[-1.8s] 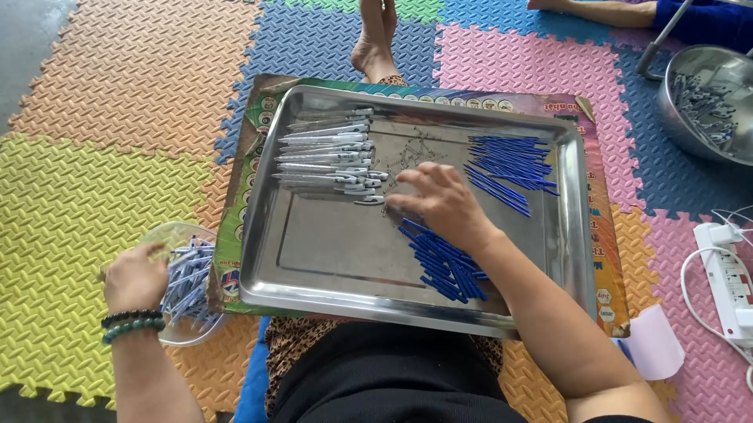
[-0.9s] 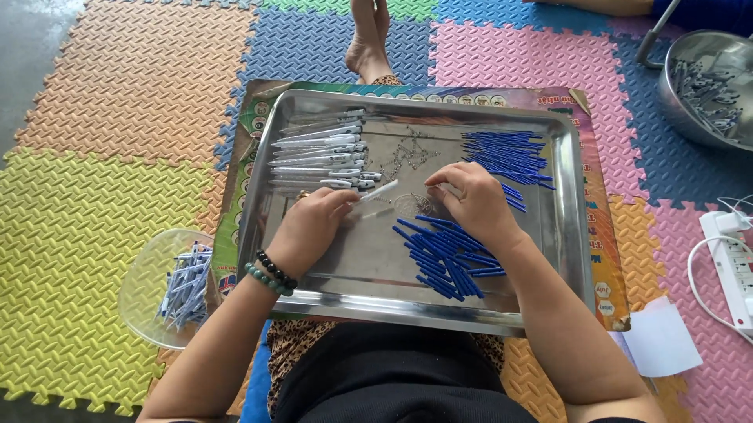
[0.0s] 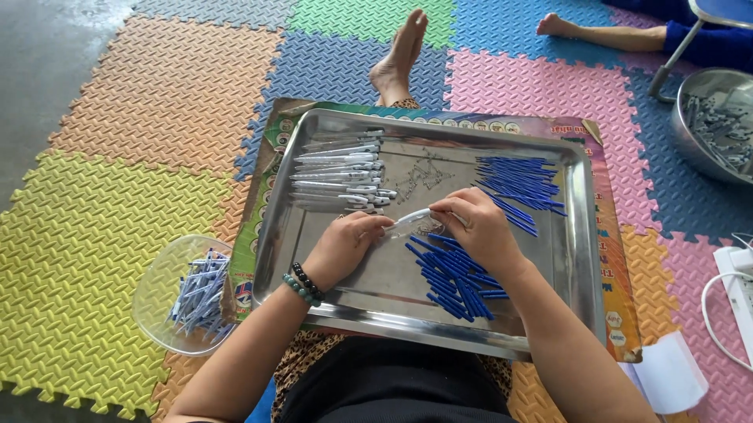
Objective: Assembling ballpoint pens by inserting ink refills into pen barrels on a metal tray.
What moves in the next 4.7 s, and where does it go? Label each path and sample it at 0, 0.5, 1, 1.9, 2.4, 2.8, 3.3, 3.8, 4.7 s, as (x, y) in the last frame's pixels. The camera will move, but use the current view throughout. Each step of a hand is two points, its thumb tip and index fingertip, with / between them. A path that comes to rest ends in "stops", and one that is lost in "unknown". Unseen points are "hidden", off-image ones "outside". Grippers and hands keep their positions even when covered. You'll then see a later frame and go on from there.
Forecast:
white and clear pen barrel: (402, 222) (406, 225) (405, 219) (395, 215) (399, 217) (406, 225) (393, 215) (372, 210) (404, 241)
thin blue ink refill: hidden hidden hidden (487, 205) (432, 209) (447, 207) (390, 219) (374, 217) (406, 241)
short blue plastic tube: hidden hidden hidden hidden hidden hidden (441, 233) (439, 210) (419, 202)
left hand: (381, 229)/(391, 222) (384, 234)/(395, 228) (386, 240)/(398, 227) (371, 229)/(386, 218) (374, 233)/(388, 220) (380, 239)/(395, 228) (375, 232)/(389, 218) (369, 217)/(373, 200) (393, 257)/(405, 242)
right hand: (435, 215)/(432, 209) (438, 217)/(432, 212) (433, 214)/(420, 195) (501, 199)/(501, 196) (447, 210)/(440, 203) (439, 210)/(435, 207) (445, 228)/(446, 221) (444, 218)/(444, 211) (423, 208)/(434, 202)

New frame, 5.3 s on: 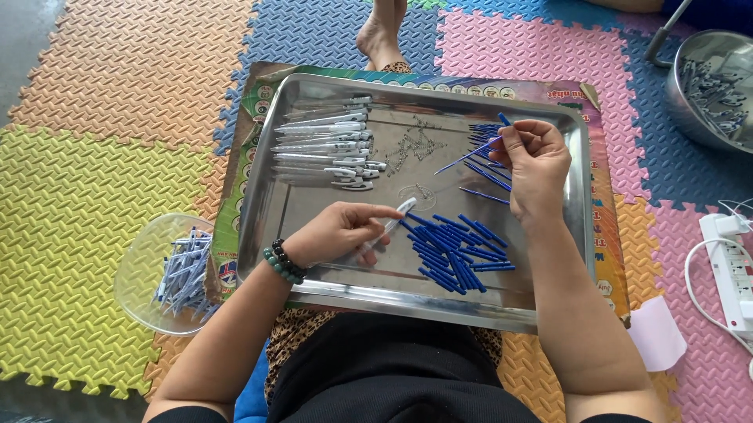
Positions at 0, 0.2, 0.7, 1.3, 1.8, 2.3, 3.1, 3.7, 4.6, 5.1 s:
white and clear pen barrel: (389, 226) (379, 220) (366, 227) (391, 214) (387, 205) (388, 207) (395, 211) (391, 207) (387, 198) (393, 203)
thin blue ink refill: (466, 156) (464, 159) (454, 167) (454, 164) (453, 164) (459, 160) (433, 176) (395, 205) (382, 206) hidden
short blue plastic tube: (505, 121) (499, 124) (486, 130) (488, 127) (488, 127) (499, 123) (457, 140) (411, 177) (426, 177) (418, 191)
left hand: (378, 229)/(396, 215) (369, 219)/(386, 214) (370, 216)/(380, 214) (383, 228)/(393, 210) (381, 224)/(392, 197) (381, 228)/(392, 190) (384, 229)/(402, 197) (382, 225)/(397, 196) (379, 217)/(390, 189) (381, 219)/(394, 196)
right hand: (509, 126)/(518, 126) (503, 129)/(512, 128) (491, 136)/(498, 132) (494, 136)/(499, 131) (494, 134)/(499, 133) (505, 132)/(511, 131) (460, 146)/(468, 144) (420, 179)/(422, 175) (432, 172)/(435, 173) (417, 190)/(419, 186)

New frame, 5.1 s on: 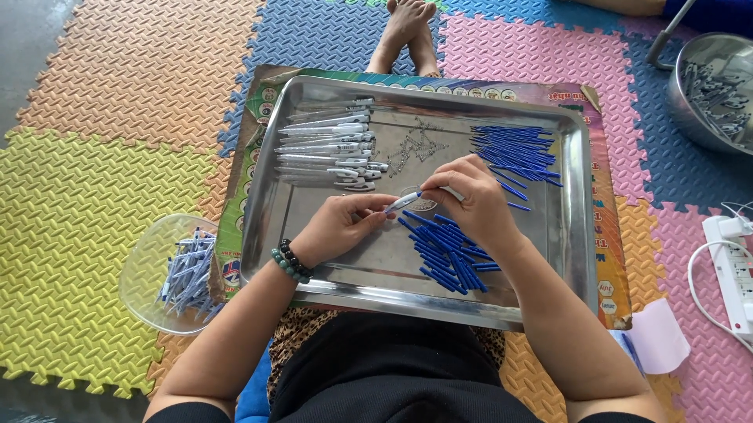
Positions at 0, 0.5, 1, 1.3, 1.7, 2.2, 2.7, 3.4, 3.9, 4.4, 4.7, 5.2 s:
white and clear pen barrel: (398, 204) (397, 201) (397, 205) (365, 190) (168, 233) hidden hidden hidden hidden hidden hidden hidden
white and clear pen barrel: hidden hidden hidden hidden (346, 183) (346, 183) (361, 177) (399, 197) stops
thin blue ink refill: (515, 206) (515, 206) (515, 206) (515, 206) (515, 206) (515, 206) (515, 206) (515, 206) (477, 195) (444, 169) (433, 174) (433, 177)
left hand: (385, 220)/(398, 197) (379, 212)/(391, 198) (379, 214)/(387, 202) (346, 203)/(359, 186) (159, 251)/(159, 243) (318, 181)/(327, 176) (340, 186)/(348, 177) (384, 209)/(391, 198) stops
right hand: (421, 191)/(423, 188) (431, 192)/(427, 190) (420, 200)/(418, 201) (428, 189)/(430, 185) (432, 192)/(435, 189) (445, 193)/(446, 191) (440, 180)/(438, 175) (428, 186)/(424, 183) (488, 194)/(488, 190) (449, 176)/(447, 171) (448, 179)/(442, 174) (446, 182)/(440, 177)

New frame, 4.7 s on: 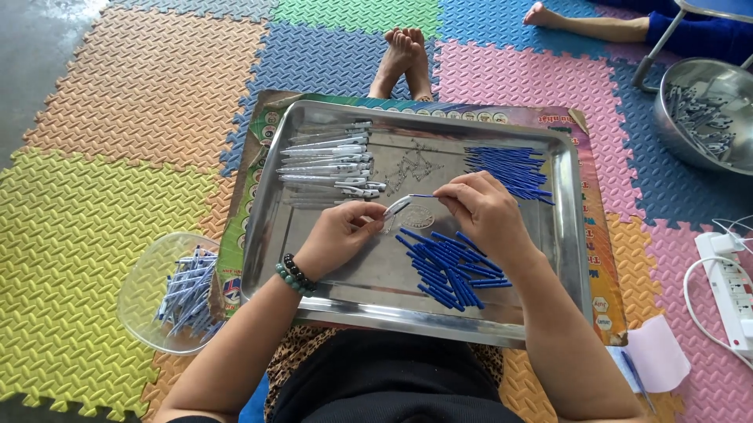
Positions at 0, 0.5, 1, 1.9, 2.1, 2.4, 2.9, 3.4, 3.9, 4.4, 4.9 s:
white and clear pen barrel: (394, 208) (395, 210) (399, 221) (387, 209) (386, 206) (385, 207) (388, 212) (393, 220) (397, 223) stops
thin blue ink refill: (426, 195) (424, 199) (428, 205) (373, 219) hidden hidden hidden hidden hidden hidden hidden
short blue plastic tube: hidden hidden hidden hidden hidden hidden (410, 230) (419, 210) (426, 217) (421, 216) hidden
right hand: (443, 197)/(437, 192) (441, 200)/(435, 195) (418, 211)/(404, 193) (396, 234)/(400, 178) (421, 234)/(422, 225) (429, 220)/(430, 215) (418, 233)/(419, 225) (425, 212)/(423, 207) (422, 222)/(421, 217) (426, 215)/(421, 202) (422, 221)/(423, 225)

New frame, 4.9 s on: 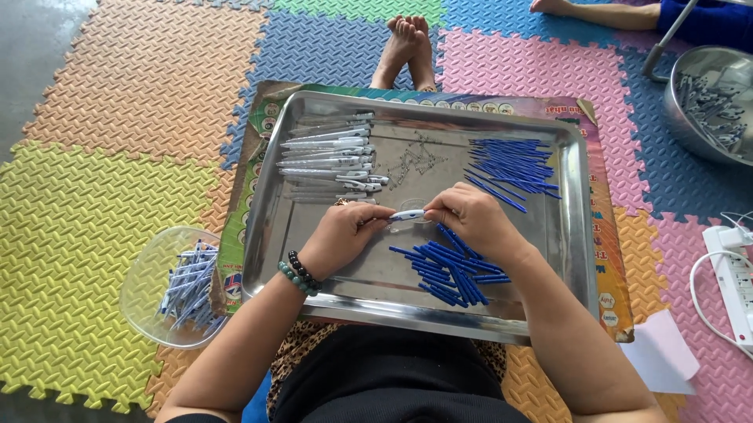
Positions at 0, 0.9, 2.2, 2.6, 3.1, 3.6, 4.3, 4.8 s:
white and clear pen barrel: (402, 216) (357, 193) hidden hidden hidden hidden hidden hidden
white and clear pen barrel: hidden hidden (359, 203) (370, 201) (398, 206) (398, 210) (406, 210) (395, 205)
left hand: (385, 222)/(395, 214) (339, 209)/(356, 185) (346, 211)/(348, 202) (357, 214)/(369, 197) (392, 223)/(406, 195) (390, 219)/(403, 199) (397, 220)/(408, 202) (391, 215)/(399, 196)
right hand: (427, 211)/(428, 215) (418, 215)/(416, 203) (416, 217)/(413, 208) (424, 196)/(416, 183) (416, 203)/(409, 194) (417, 202)/(415, 199) (422, 203)/(413, 188) (499, 198)/(498, 187)

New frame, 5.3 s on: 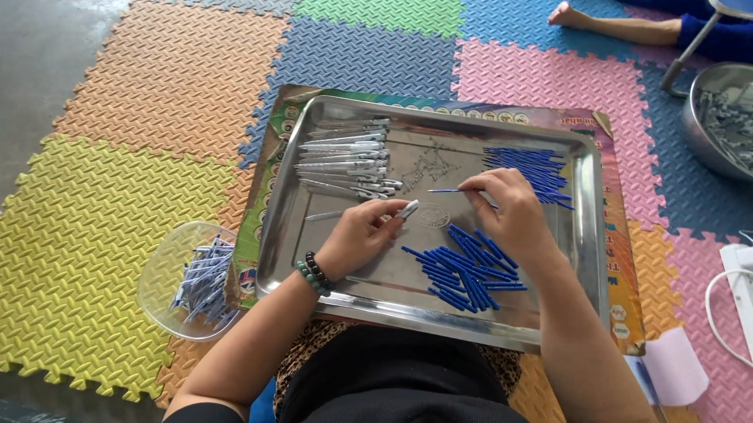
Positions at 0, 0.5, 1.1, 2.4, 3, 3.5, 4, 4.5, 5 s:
white and clear pen barrel: (405, 213) (410, 222) (383, 219) (406, 220) (409, 222) (410, 222) (411, 224) (210, 197) hidden
thin blue ink refill: (452, 190) (444, 206) (383, 225) hidden hidden hidden hidden hidden hidden
short blue plastic tube: (418, 255) (418, 255) (411, 259) (429, 216) (430, 218) hidden hidden hidden hidden
left hand: (400, 223)/(408, 204) (402, 230)/(412, 211) (385, 208)/(388, 186) (396, 225)/(403, 215) (397, 233)/(409, 210) (392, 233)/(404, 202) (394, 234)/(405, 203) (201, 213)/(203, 184) (269, 206)/(274, 191)
right hand: (467, 191)/(463, 187) (450, 198)/(444, 195) (409, 265)/(413, 256) (445, 214)/(440, 210) (435, 218)/(432, 213) (437, 217)/(432, 216) (435, 213)/(432, 222) (458, 196)/(455, 194) (397, 224)/(387, 221)

